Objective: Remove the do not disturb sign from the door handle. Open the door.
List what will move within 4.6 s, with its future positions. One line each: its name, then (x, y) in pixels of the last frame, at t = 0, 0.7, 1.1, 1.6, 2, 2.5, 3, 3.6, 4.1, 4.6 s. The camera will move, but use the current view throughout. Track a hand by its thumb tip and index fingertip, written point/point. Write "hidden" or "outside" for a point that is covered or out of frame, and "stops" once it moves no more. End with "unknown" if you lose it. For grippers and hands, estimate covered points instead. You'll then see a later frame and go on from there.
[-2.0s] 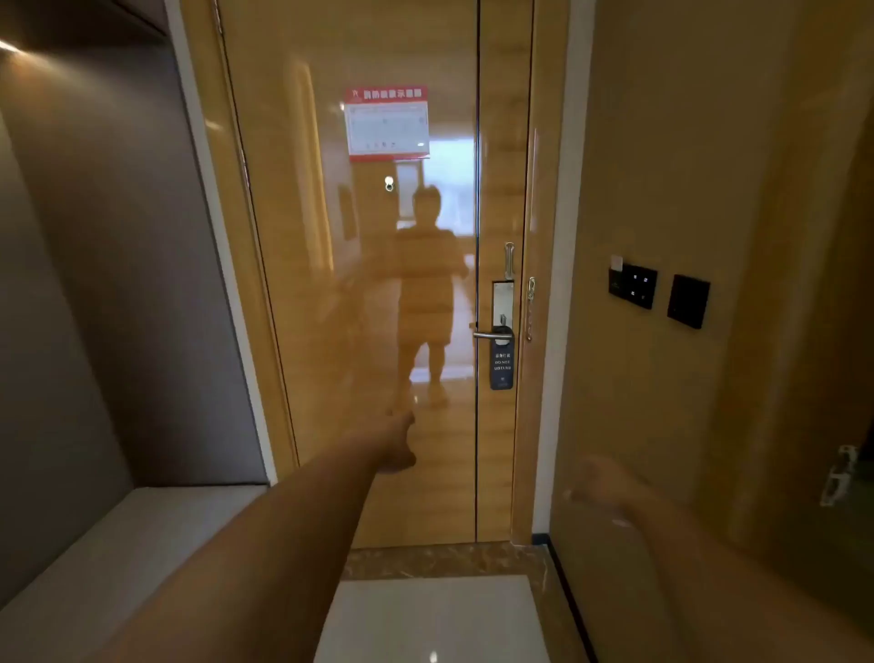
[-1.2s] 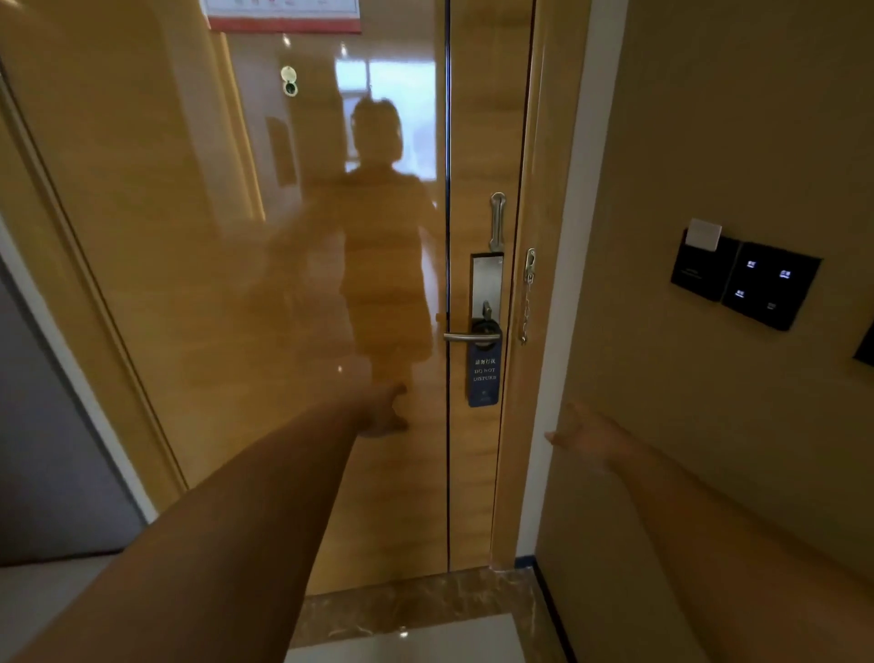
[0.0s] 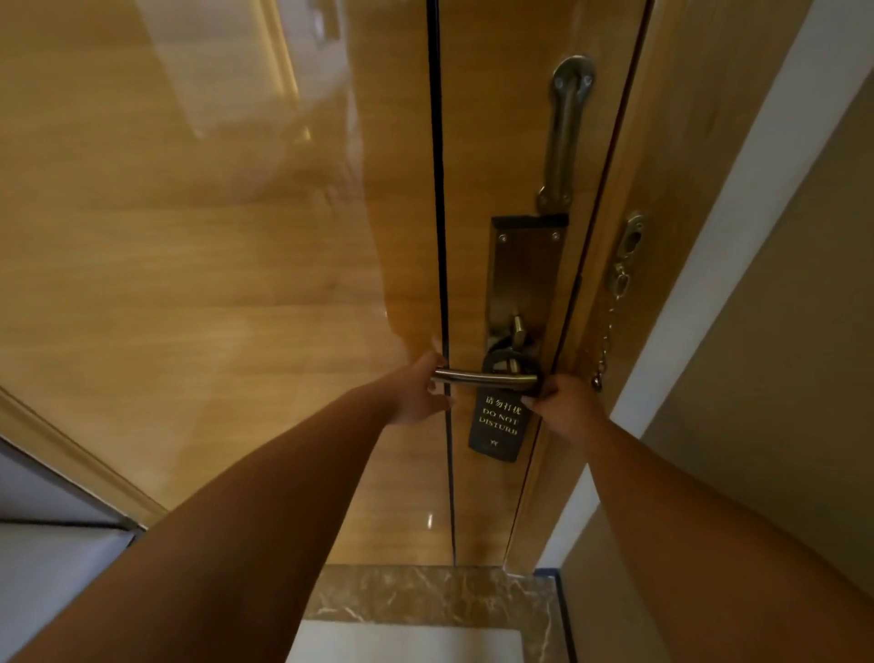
black do not disturb sign: (501, 409) (435, 441) (501, 463) (620, 491) (616, 496) (640, 615) outside outside outside outside
glossy wooden door: (294, 273) (294, 273) (294, 273) (360, 306) (344, 312) (274, 341) (138, 491) outside outside outside
left hand: (452, 401)/(445, 364) (359, 398)/(357, 357) (428, 348)/(425, 348) (518, 351)/(511, 391) (516, 359)/(513, 394) (528, 486)/(477, 511) outside outside unknown
right hand: (522, 399)/(533, 400) (455, 401)/(463, 401) (503, 395)/(494, 394) (603, 420)/(594, 428) (600, 423)/(588, 431) (620, 523)/(604, 523) outside outside outside outside

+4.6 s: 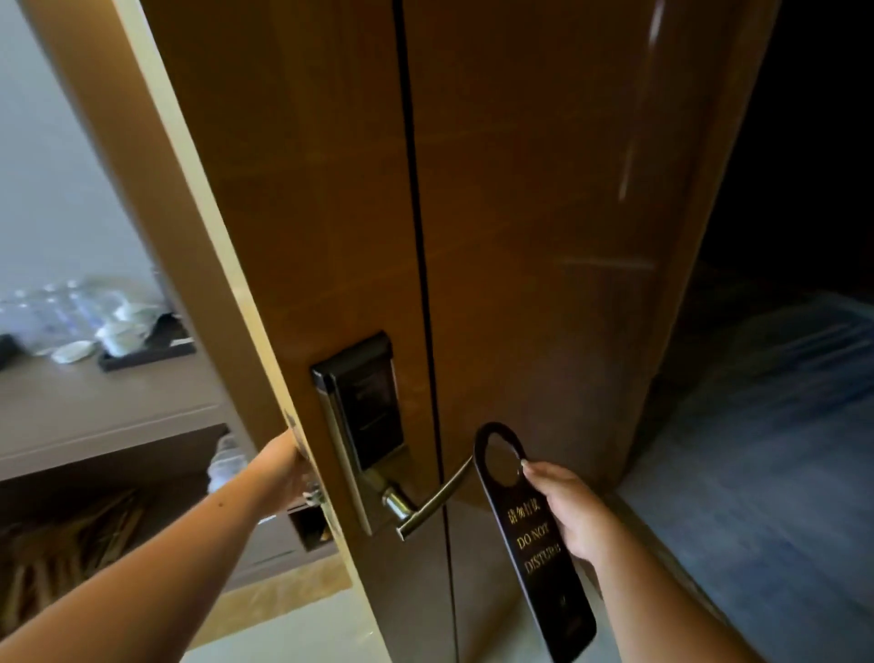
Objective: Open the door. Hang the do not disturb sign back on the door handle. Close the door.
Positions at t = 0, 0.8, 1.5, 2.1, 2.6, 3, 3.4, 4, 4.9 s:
black do not disturb sign: (534, 541) (428, 500) (360, 517) (362, 517) (405, 579) hidden hidden hidden hidden
glossy wooden door: (478, 308) (434, 307) (433, 319) (448, 323) (477, 318) (568, 320) (738, 356) (828, 344) outside
left hand: (328, 430)/(342, 432) (268, 359)/(279, 372) (274, 367)/(277, 378) (283, 383)/(281, 392) (317, 416)/(326, 446) (454, 454)/(467, 470) (591, 551)/(610, 563) (825, 662)/(784, 644) outside
right hand: (520, 466)/(513, 479) (426, 442)/(421, 458) (374, 479)/(376, 482) (393, 490)/(398, 489) (500, 436)/(488, 443) (610, 450)/(585, 460) (858, 600)/(798, 594) outside outside

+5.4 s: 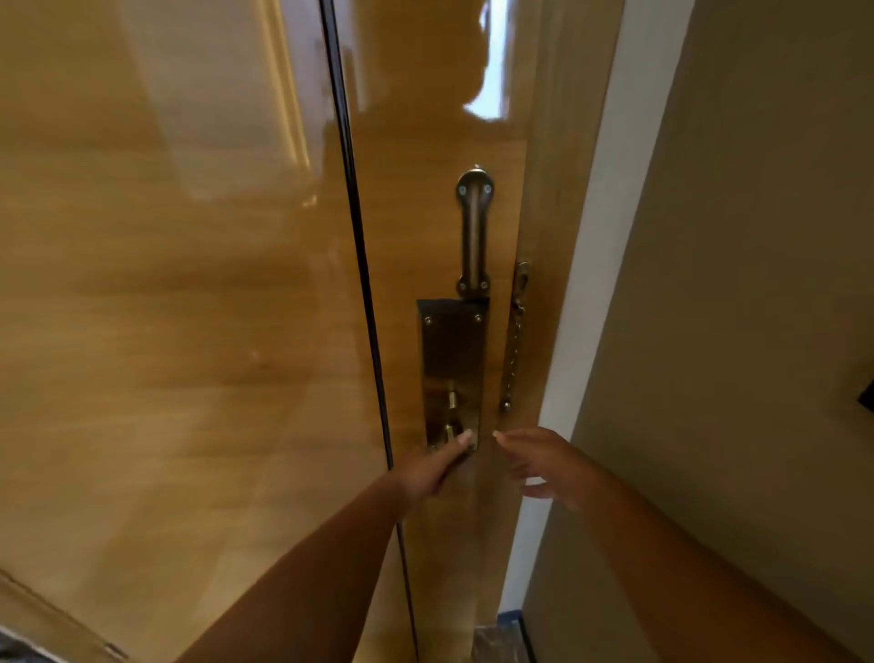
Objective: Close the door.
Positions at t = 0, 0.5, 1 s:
glossy wooden door: (253, 349) (281, 319) (283, 315)
left hand: (475, 438)/(476, 474) (464, 386)/(457, 422) (465, 389)/(446, 428)
right hand: (493, 436)/(496, 440) (501, 405)/(504, 409) (491, 403)/(495, 407)

